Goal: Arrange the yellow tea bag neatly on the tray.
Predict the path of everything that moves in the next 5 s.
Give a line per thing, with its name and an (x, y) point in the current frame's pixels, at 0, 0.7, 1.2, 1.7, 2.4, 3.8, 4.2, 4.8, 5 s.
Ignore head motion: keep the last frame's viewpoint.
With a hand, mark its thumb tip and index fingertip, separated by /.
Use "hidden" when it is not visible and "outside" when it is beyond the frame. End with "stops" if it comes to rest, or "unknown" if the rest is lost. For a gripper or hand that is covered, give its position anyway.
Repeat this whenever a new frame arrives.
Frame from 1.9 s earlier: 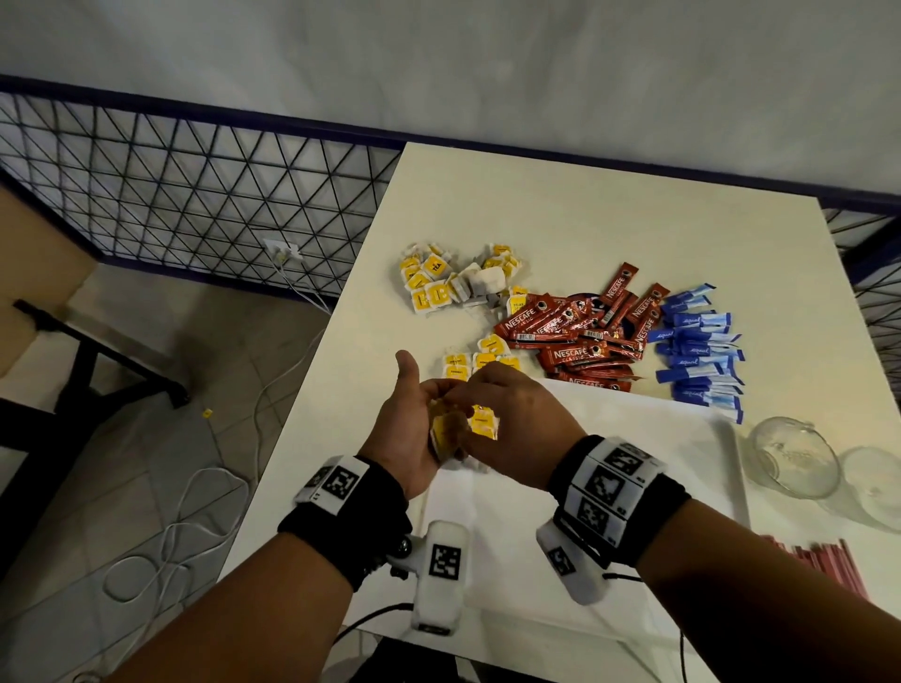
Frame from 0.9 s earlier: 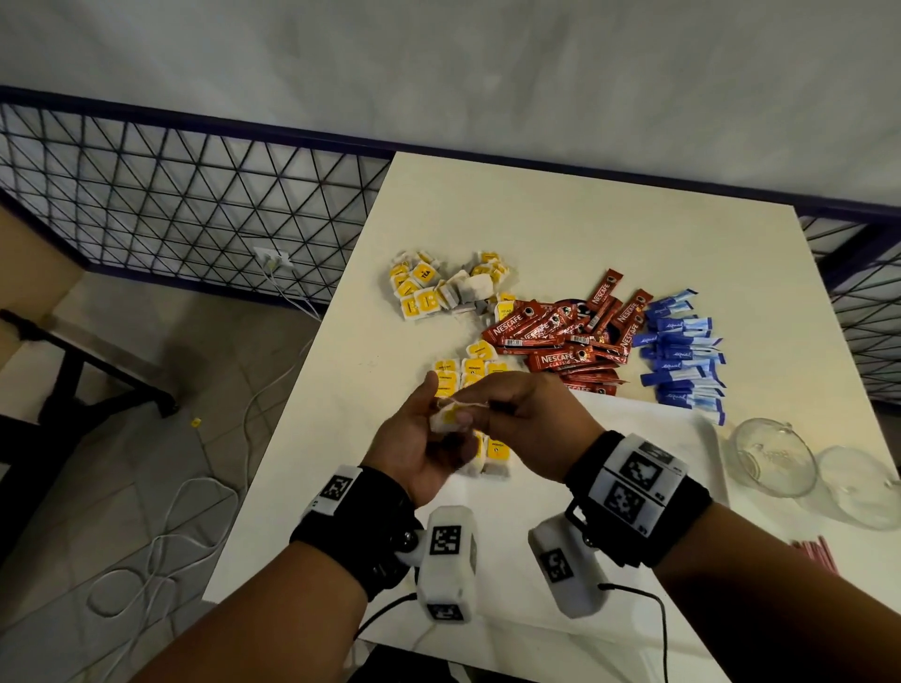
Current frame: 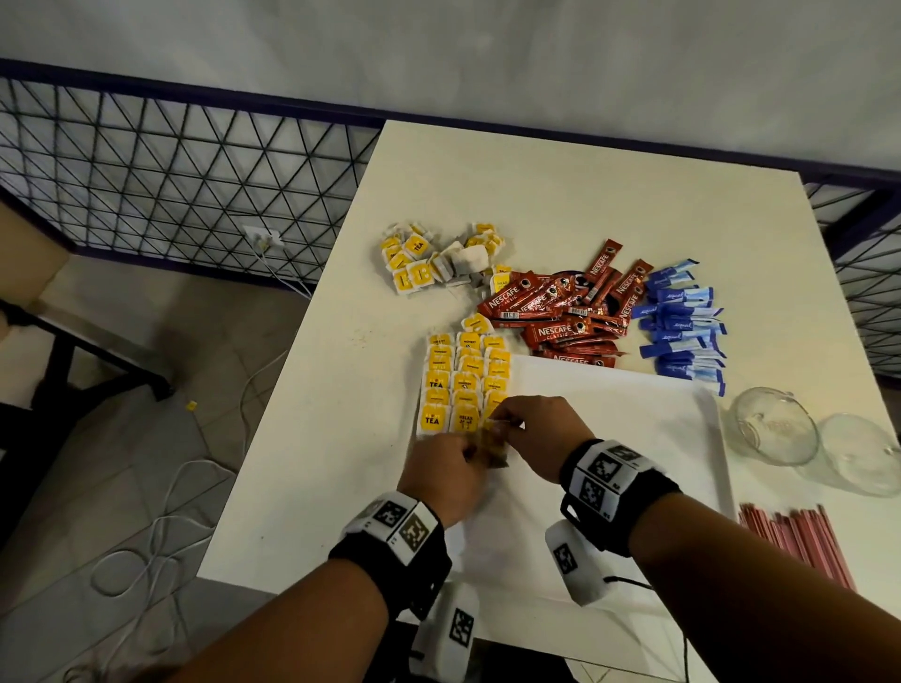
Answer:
yellow tea bag: hidden hidden (439, 430) (462, 398) (463, 423) (466, 450) stops
left hand: (489, 443)/(492, 442) (485, 433)/(466, 452) (396, 363)/(472, 396) (477, 418)/(457, 402) (462, 423)/(459, 444) (477, 399)/(464, 388) unknown
right hand: (496, 422)/(490, 424) (493, 442)/(484, 428) (442, 440)/(436, 416) (455, 380)/(473, 395) (477, 406)/(480, 411) (519, 442)/(512, 431) unknown

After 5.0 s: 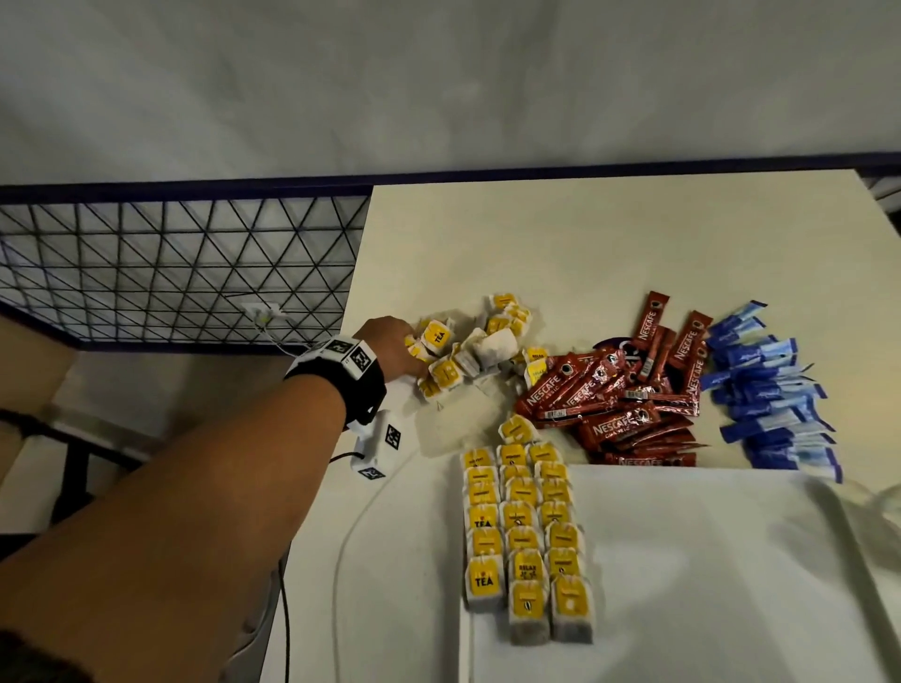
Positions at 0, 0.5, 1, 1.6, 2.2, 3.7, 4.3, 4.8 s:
bunch of yellow tea bags: hidden hidden hidden (499, 541) (436, 578) (496, 583) (526, 600) (499, 594)
yellow tea bag: hidden hidden hidden outside (490, 632) hidden hidden hidden

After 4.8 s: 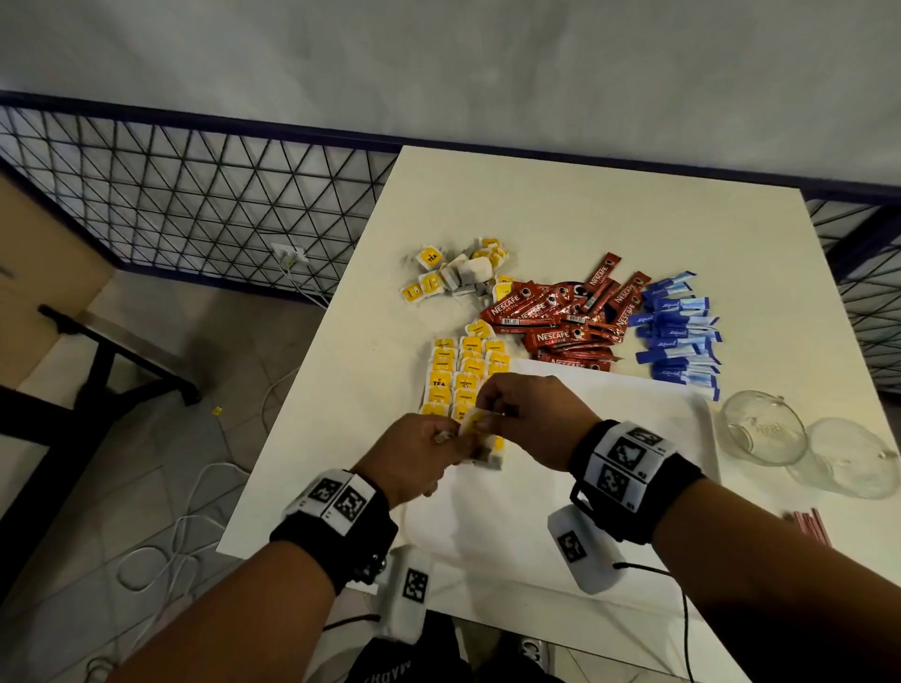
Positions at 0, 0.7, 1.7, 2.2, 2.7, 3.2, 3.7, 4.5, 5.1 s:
bunch of yellow tea bags: (442, 437) hidden (449, 441) (437, 449) (425, 456) (413, 463) hidden hidden hidden
yellow tea bag: (479, 424) (488, 455) (489, 461) stops
yellow tea bag: hidden hidden hidden (449, 426) (459, 455) stops
yellow tea bag: hidden hidden hidden hidden hidden hidden (428, 407) (430, 422) (428, 454)
left hand: (479, 438)/(461, 462) (482, 457)/(475, 463) (440, 379)/(476, 423) (449, 442)/(449, 457) (455, 459)/(446, 467) (409, 406)/(437, 453) (402, 370)/(443, 380) (431, 428)/(426, 444) (422, 454)/(413, 464)
right hand: (476, 419)/(479, 412) (498, 441)/(496, 439) (458, 439)/(453, 432) (450, 414)/(451, 416) (468, 437)/(465, 439) (452, 421)/(450, 415) (424, 407)/(433, 412) (427, 412)/(430, 409) (461, 495)/(476, 480)

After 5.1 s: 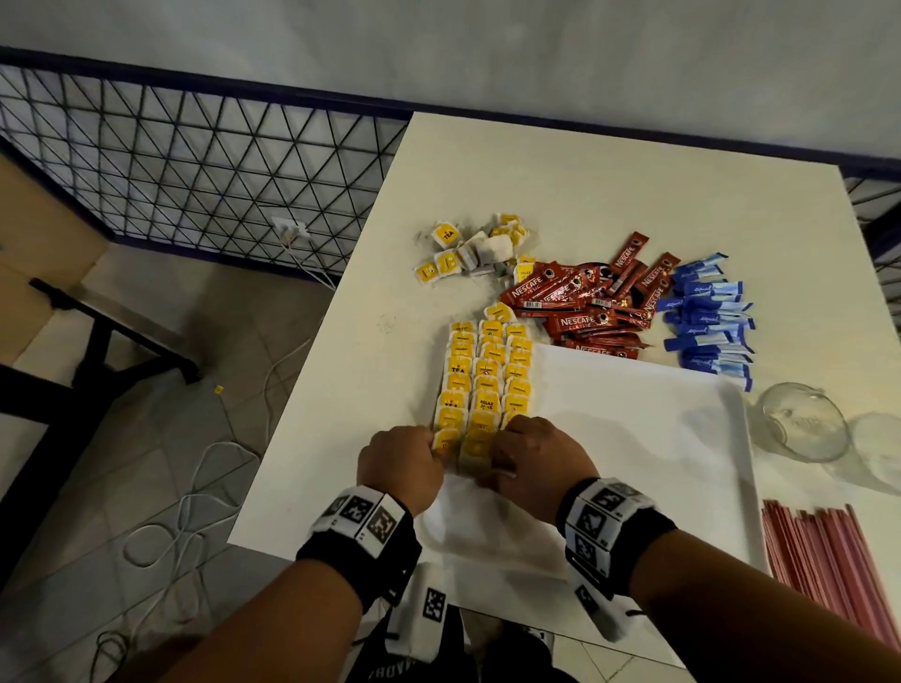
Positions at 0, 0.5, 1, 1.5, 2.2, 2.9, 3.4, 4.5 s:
bunch of yellow tea bags: (508, 228) (508, 228) (508, 228) (508, 228) hidden hidden hidden (420, 429)
left hand: (440, 444)/(431, 453) (446, 465)/(450, 461) (465, 473)/(468, 471) unknown
right hand: (483, 487)/(498, 471) (485, 473)/(490, 469) (493, 465)/(499, 470) unknown

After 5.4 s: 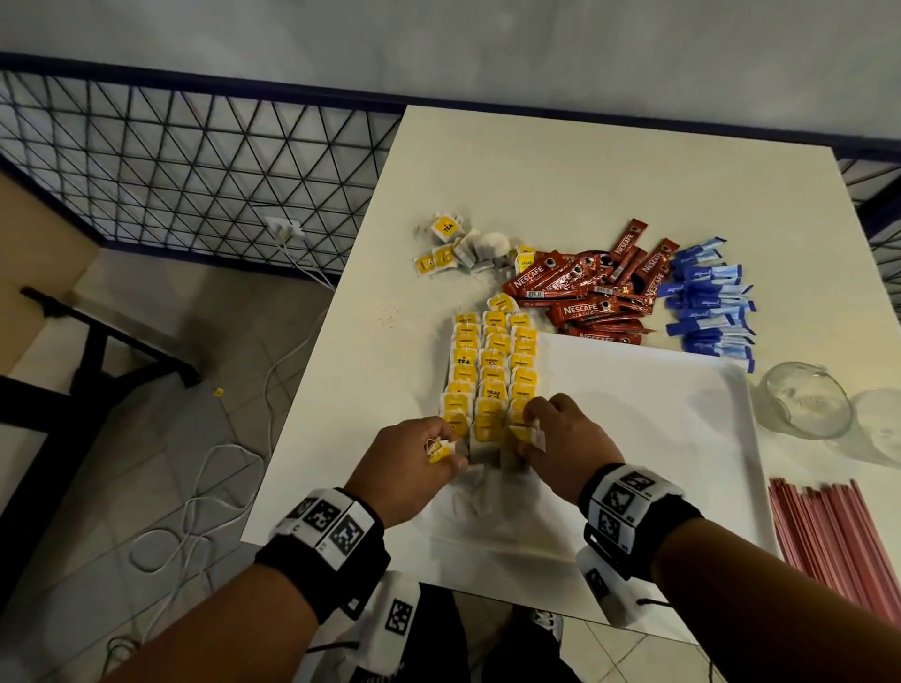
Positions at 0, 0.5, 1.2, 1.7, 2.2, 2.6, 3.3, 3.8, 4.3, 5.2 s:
bunch of yellow tea bags: (439, 449) (430, 438) (421, 447) (415, 452) (441, 460) (443, 459) (445, 458) (429, 453) (410, 441) (435, 459)
left hand: (468, 458)/(454, 449) (459, 444)/(447, 439) (447, 455)/(438, 450) (441, 461)/(436, 457) (485, 472)/(483, 471) (492, 457)/(467, 464) (467, 403)/(470, 429) (419, 363)/(468, 429) (461, 444)/(439, 463) (452, 451)/(449, 438)
right hand: (521, 441)/(524, 418) (479, 505)/(479, 491) (498, 538)/(497, 529) (494, 530)/(503, 525) (472, 441)/(474, 449) (499, 446)/(486, 435) (491, 410)/(485, 409) (454, 438)/(446, 414) (441, 424)/(444, 418) (523, 487)/(516, 464)

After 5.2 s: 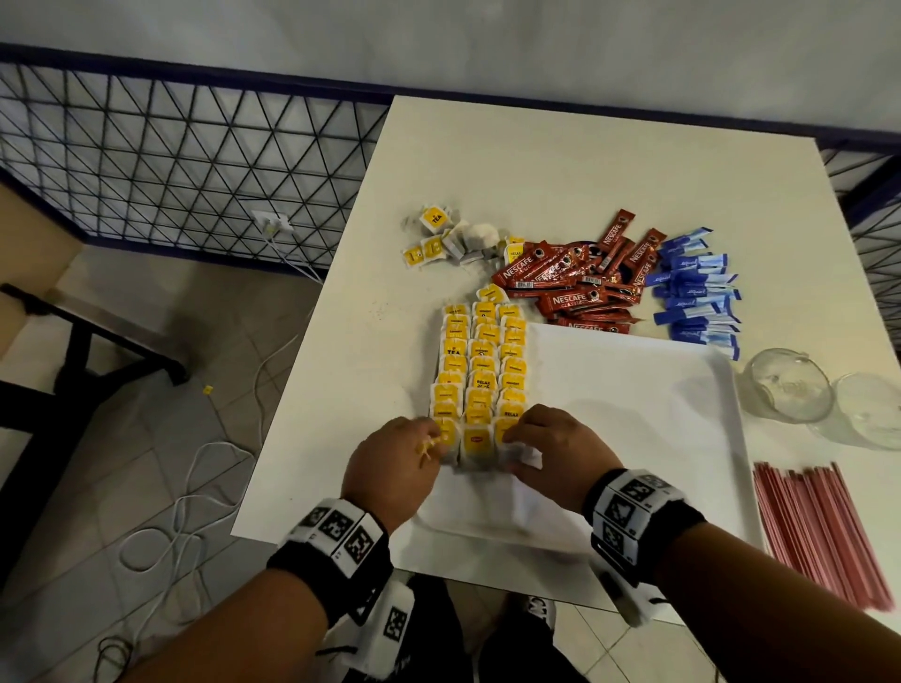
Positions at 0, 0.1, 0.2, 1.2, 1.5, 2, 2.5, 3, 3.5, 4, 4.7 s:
bunch of yellow tea bags: (425, 449) (435, 456) (434, 455) (461, 461) (461, 462) (460, 463) (446, 464) (432, 474) (438, 475) (426, 470) hidden
yellow tea bag: hidden hidden hidden (478, 436) (492, 418) (512, 469) (508, 456) (507, 470) stops
yellow tea bag: hidden hidden hidden hidden hidden hidden hidden hidden (453, 451) (452, 426) (460, 455)
left hand: (443, 440)/(440, 428) (453, 447)/(454, 428) (451, 443)/(454, 422) (442, 354)/(511, 422) (467, 367)/(488, 409) (492, 467)/(481, 464) (476, 460)/(465, 463) (408, 388)/(476, 437) (429, 375)/(493, 410) (436, 369)/(480, 409) (474, 463)/(442, 483)
right hand: (513, 476)/(506, 453) (511, 474)/(504, 454) (511, 474)/(503, 452) (485, 428)/(474, 414) (497, 412)/(510, 413) (519, 452)/(519, 455) (517, 438)/(521, 442) (477, 426)/(473, 426) (458, 427)/(459, 429) (460, 426)/(465, 422) (509, 450)/(505, 445)

